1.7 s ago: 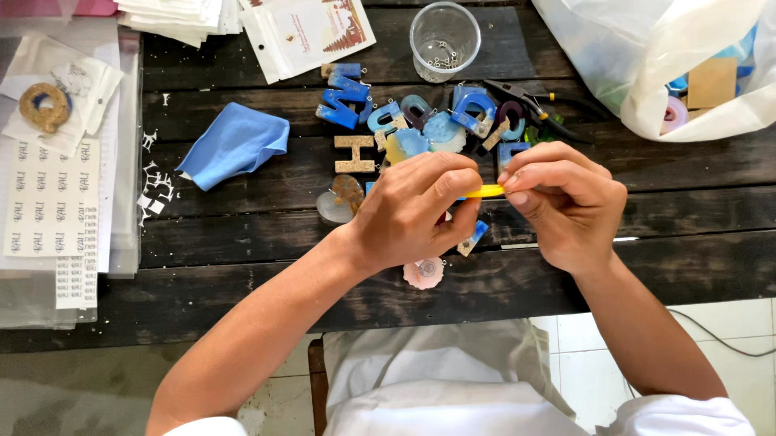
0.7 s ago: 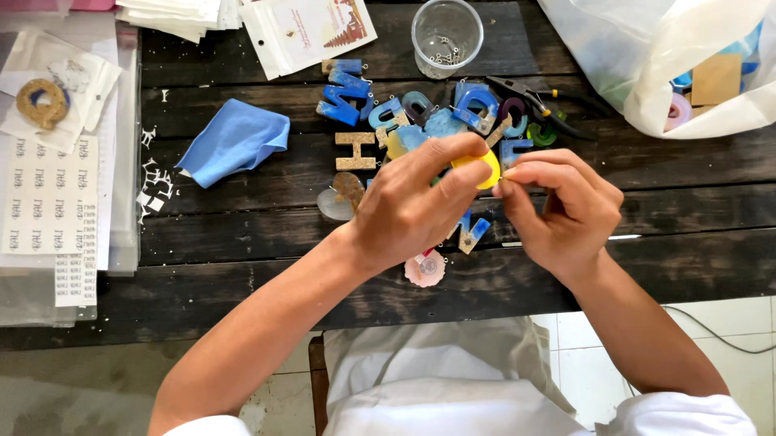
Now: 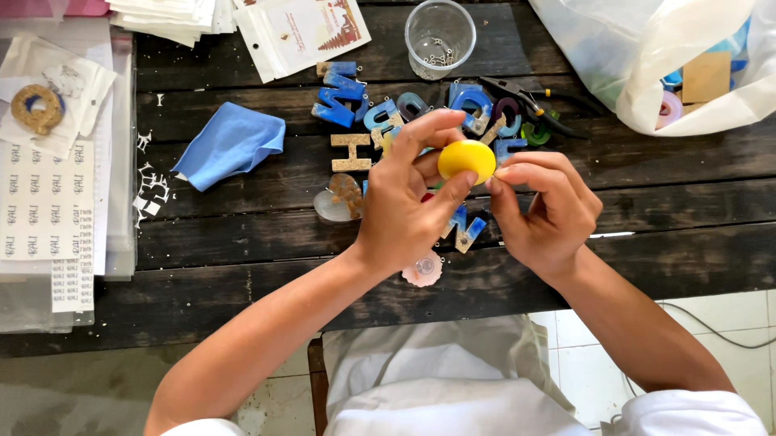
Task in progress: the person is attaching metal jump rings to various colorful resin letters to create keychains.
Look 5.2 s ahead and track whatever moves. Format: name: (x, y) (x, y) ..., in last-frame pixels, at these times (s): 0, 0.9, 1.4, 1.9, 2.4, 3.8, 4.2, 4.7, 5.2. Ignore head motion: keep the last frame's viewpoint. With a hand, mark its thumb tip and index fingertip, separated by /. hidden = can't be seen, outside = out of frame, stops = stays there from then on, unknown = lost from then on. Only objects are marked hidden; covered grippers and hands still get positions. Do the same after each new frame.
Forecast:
yellow round resin pendant: (467, 161) (465, 164) (465, 172) (489, 184) (462, 171) (458, 167) (462, 169) (460, 166) (454, 182)
left hand: (469, 177)/(458, 120) (469, 175)/(467, 146) (471, 175)/(478, 156) (476, 178)/(495, 172) (458, 177)/(484, 155) (460, 176)/(476, 144) (460, 176)/(479, 154) (462, 175)/(478, 143) (480, 179)/(483, 171)
right hand: (486, 172)/(501, 170) (489, 169)/(504, 170) (495, 174)/(491, 174) (509, 171)/(501, 174) (491, 178)/(498, 177) (493, 181)/(495, 179) (490, 175)/(493, 187) (493, 183)/(492, 173) (495, 177)/(496, 179)

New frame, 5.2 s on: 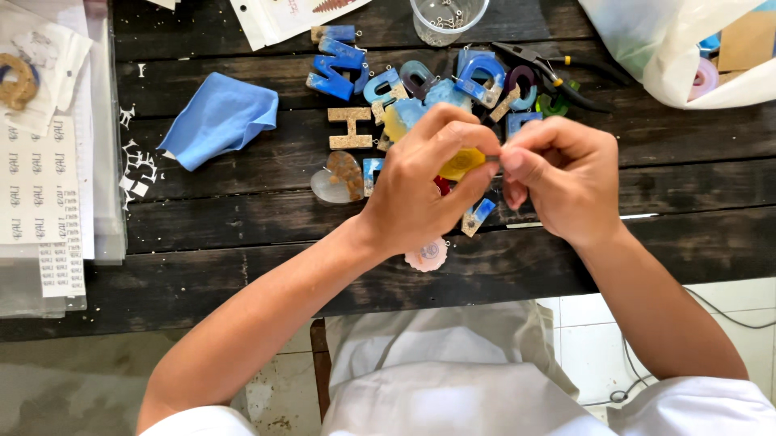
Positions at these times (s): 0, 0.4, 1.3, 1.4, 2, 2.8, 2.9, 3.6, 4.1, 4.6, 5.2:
yellow round resin pendant: (461, 162) (461, 164) (460, 170) (460, 171) (472, 186) (474, 182) (473, 181) (469, 178) (464, 164) (468, 157) (465, 152)
small metal screw eye pin: (493, 159) (496, 165) (501, 180) (502, 184) (499, 214) (495, 204) (494, 203) (494, 199) (491, 184) (492, 176) (493, 169)
left hand: (490, 158)/(494, 150) (491, 158)/(494, 162) (498, 183)/(494, 183) (500, 186)/(498, 184) (481, 182)/(502, 180) (486, 178)/(503, 173) (486, 178)/(503, 173) (483, 175)/(500, 171) (476, 164)/(493, 151) (480, 162)/(493, 143) (473, 162)/(488, 118)
right hand: (507, 156)/(507, 158) (504, 161)/(507, 166) (502, 184)/(505, 177) (506, 182)/(507, 180) (505, 211)/(510, 207) (499, 205)/(503, 198) (499, 202)/(501, 198) (499, 196)/(500, 196) (501, 181)/(500, 183) (491, 181)/(500, 179) (502, 172)/(501, 166)

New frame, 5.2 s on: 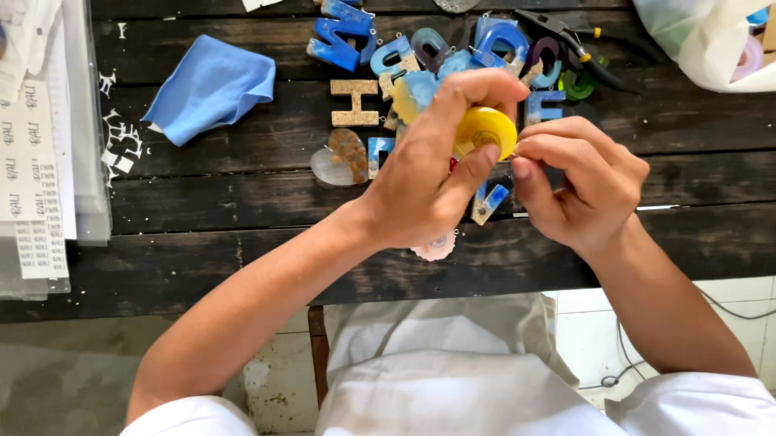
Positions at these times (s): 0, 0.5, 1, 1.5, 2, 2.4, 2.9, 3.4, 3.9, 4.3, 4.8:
yellow round resin pendant: (486, 133) (498, 148) (487, 136) (482, 131) (483, 130) (478, 125) (480, 127) (482, 129) (473, 123) (479, 132) (481, 121)
small metal screw eye pin: (513, 154) (513, 156) (512, 159) (511, 153) (511, 148) (510, 143) (507, 141) (505, 139) (502, 137) hidden hidden
left hand: (495, 145)/(516, 94) (494, 148)/(529, 134) (496, 146)/(516, 103) (490, 138)/(509, 96) (491, 140)/(507, 93) (497, 134)/(502, 73) (484, 138)/(497, 83) (491, 139)/(502, 77) (488, 130)/(493, 68) (491, 139)/(508, 90) (495, 120)/(502, 84)
right hand: (524, 157)/(522, 150) (516, 152)/(501, 162) (522, 163)/(516, 150) (521, 151)/(503, 156) (516, 144)/(513, 162) (512, 154)/(520, 137) (507, 141)/(509, 146) (523, 148)/(520, 140) (509, 142)/(514, 141) (524, 144)/(525, 138) (522, 143)/(515, 140)

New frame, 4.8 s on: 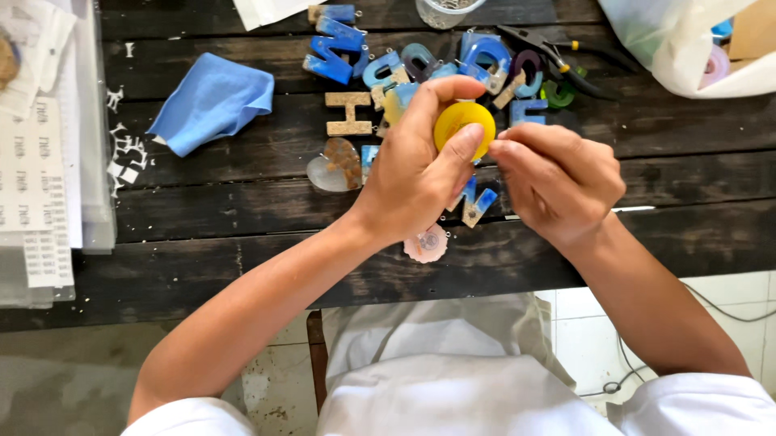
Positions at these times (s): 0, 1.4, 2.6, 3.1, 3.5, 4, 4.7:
yellow round resin pendant: (464, 130) (471, 134) (474, 138) (466, 135) (469, 142) (471, 144) (462, 128)
left hand: (477, 129)/(483, 96) (479, 141)/(478, 104) (480, 145)/(478, 111) (476, 134)/(473, 94) (477, 140)/(477, 100) (479, 146)/(480, 107) (477, 131)/(475, 97)
right hand: (503, 149)/(496, 147) (499, 147)/(502, 148) (499, 157)/(493, 160) (491, 156)/(500, 155) (506, 165)/(508, 156) (508, 161)/(510, 159) (497, 146)/(503, 146)

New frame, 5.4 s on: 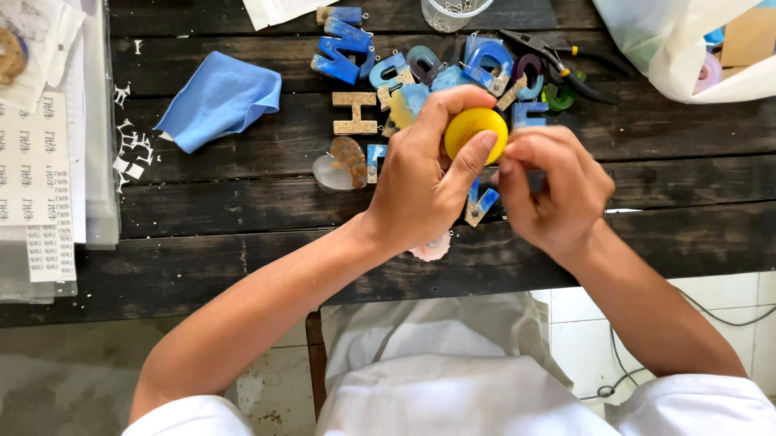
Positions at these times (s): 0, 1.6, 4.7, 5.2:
yellow round resin pendant: (475, 136) (470, 128) (416, 111) (422, 110)
left hand: (490, 136)/(488, 103) (485, 130)/(478, 102) (430, 96)/(442, 94) (433, 100)/(446, 93)
right hand: (509, 160)/(511, 151) (502, 146)/(506, 144) unknown

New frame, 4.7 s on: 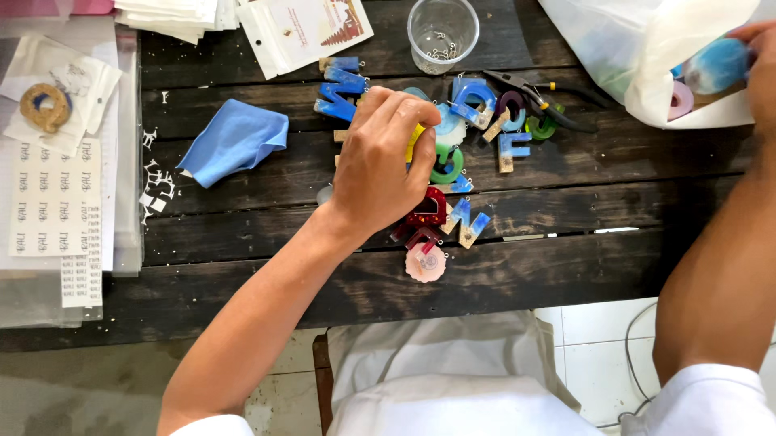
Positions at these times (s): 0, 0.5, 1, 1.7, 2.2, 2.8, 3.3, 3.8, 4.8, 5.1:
pale green and blue resin pieces: hidden hidden hidden (479, 180) (491, 186) (494, 199) (492, 200) (492, 192) hidden hidden
clear plastic cup of metal findings: (443, 34) (443, 34) (443, 34) (443, 34) (443, 34) (441, 28) (433, 21) (446, 11) stops
left hand: (426, 128)/(437, 126) (430, 131)/(440, 125) (444, 131)/(450, 116) (477, 166)/(489, 153) (487, 188)/(486, 175) (486, 187)/(489, 193) (480, 190)/(483, 196) (487, 193)/(481, 190) (473, 163)/(483, 147) (474, 165)/(479, 164)

